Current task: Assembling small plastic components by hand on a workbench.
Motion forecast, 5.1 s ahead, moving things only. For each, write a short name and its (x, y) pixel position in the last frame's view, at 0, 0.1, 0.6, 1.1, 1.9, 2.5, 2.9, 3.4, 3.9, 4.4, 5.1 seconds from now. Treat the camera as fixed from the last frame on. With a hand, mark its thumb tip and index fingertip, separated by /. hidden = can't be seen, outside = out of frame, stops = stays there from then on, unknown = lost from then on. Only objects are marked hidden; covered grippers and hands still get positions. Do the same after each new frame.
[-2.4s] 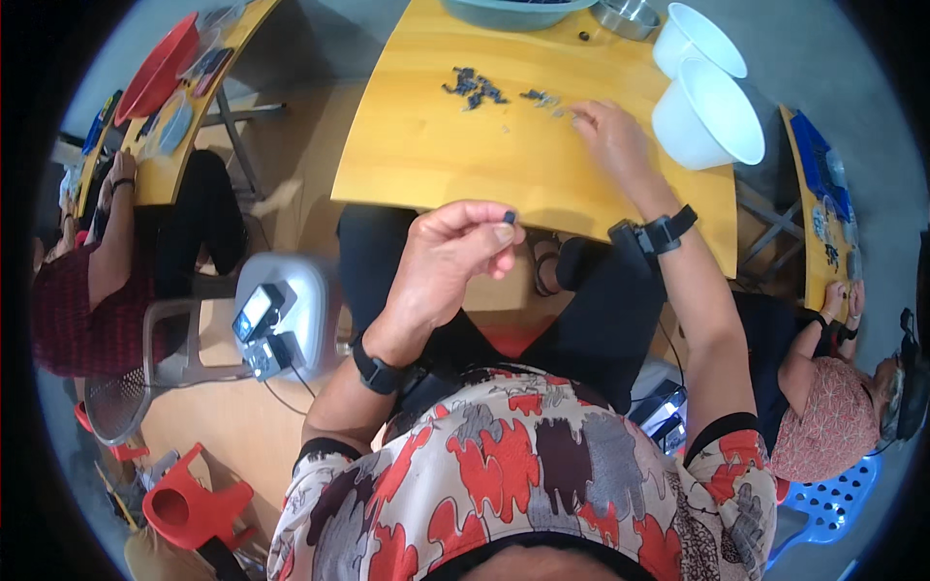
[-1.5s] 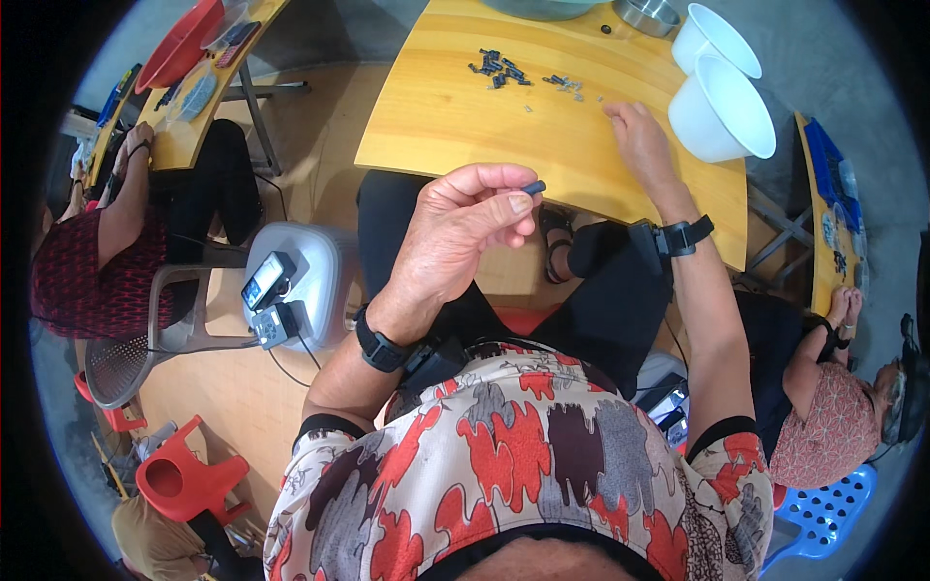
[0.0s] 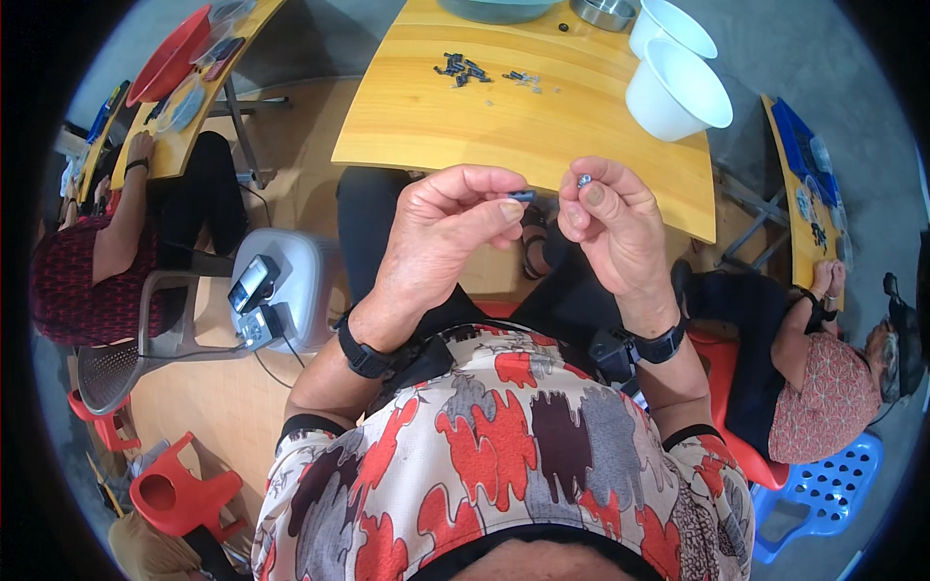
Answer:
small dark blue plastic housing: (522, 196) (522, 197) (512, 185) (484, 175) (485, 177) (467, 160) (488, 173) (499, 189) (509, 194) stops
tiny silver metal clip: (584, 180) (585, 180) (559, 128) hidden hidden hidden hidden hidden hidden hidden hidden
tiny silver metal clip: (490, 102) (490, 102) (490, 102) (490, 102) (490, 102) (495, 132) (500, 168) (521, 179) (517, 189) stops
left hand: (510, 208)/(518, 184) (511, 210)/(519, 186) (500, 192)/(510, 179) (472, 183)/(481, 172) (474, 183)/(484, 173) (457, 168)/(466, 156) (476, 191)/(479, 166) (485, 201)/(494, 185) (486, 202)/(500, 189) (476, 194)/(499, 210) (485, 202)/(501, 202)
right hand: (594, 191)/(573, 168) (597, 193)/(577, 168) (562, 132)/(560, 125) (560, 93)/(562, 89) (500, 116)/(501, 111) (491, 124)/(490, 123) (511, 171)/(511, 161) (534, 179)/(535, 170) (533, 192)/(531, 182) stops

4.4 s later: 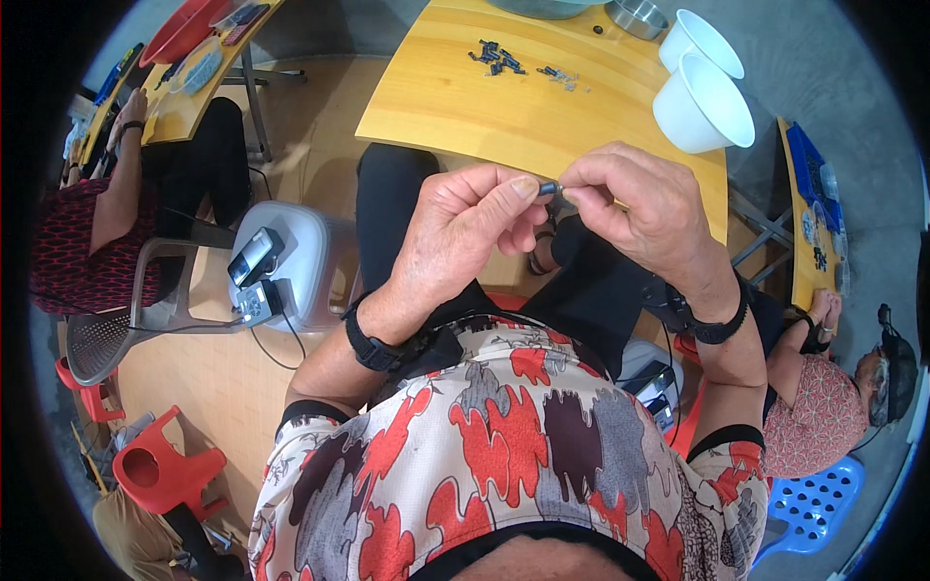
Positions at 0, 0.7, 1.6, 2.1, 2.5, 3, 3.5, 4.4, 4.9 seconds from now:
small dark blue plastic housing: (548, 189) (555, 191) (561, 201) (573, 211) (572, 213) (566, 212) (561, 210) (565, 238) (566, 255)
tiny silver metal clip: (559, 187) (566, 186) (585, 202) (594, 213) (592, 214) (590, 216) hidden hidden hidden
left hand: (523, 184)/(541, 203) (531, 193)/(543, 195) (551, 222)/(554, 194) (561, 226)/(563, 198) (561, 227)/(563, 199) (552, 226)/(560, 202) (550, 220)/(558, 195) (554, 240)/(562, 196) (558, 258)/(573, 211)
right hand: (572, 193)/(578, 184) (577, 189)/(582, 182) (591, 210)/(591, 197) (591, 220)/(598, 208) (594, 226)/(597, 211) (590, 225)/(591, 213) (584, 226)/(585, 214) (585, 232)/(574, 226) (579, 251)/(568, 242)

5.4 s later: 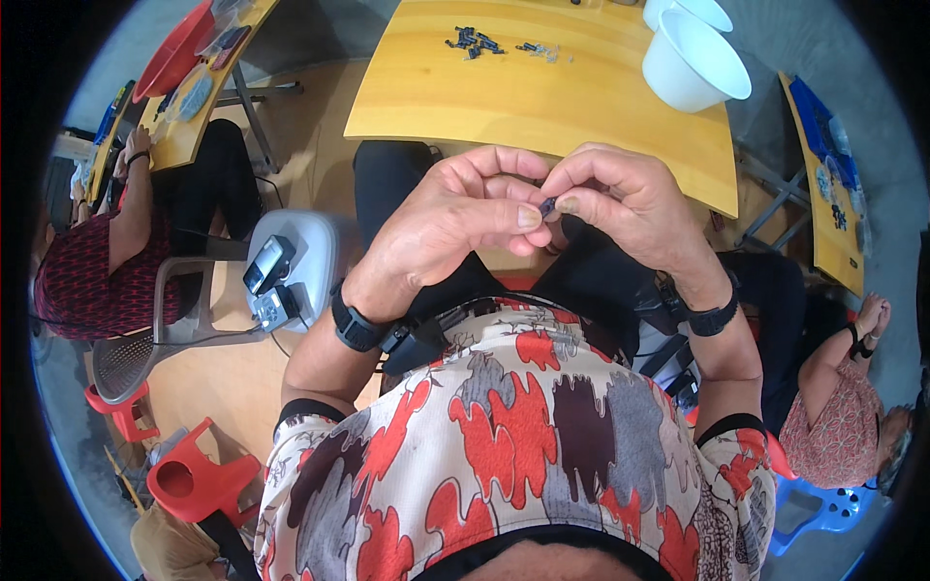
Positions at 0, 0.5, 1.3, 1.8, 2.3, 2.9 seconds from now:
small dark blue plastic housing: (548, 206) (541, 183) (532, 176) (520, 173) (519, 171) hidden
left hand: (535, 213)/(548, 180) (537, 201)/(544, 182) (518, 194)/(529, 177) (511, 189)/(521, 176) (505, 185)/(512, 164) (516, 191)/(523, 179)
right hand: (560, 204)/(549, 196) (563, 187)/(550, 171) (556, 179)/(553, 165) (540, 187)/(537, 167) (547, 158)/(517, 158) (560, 173)/(529, 185)

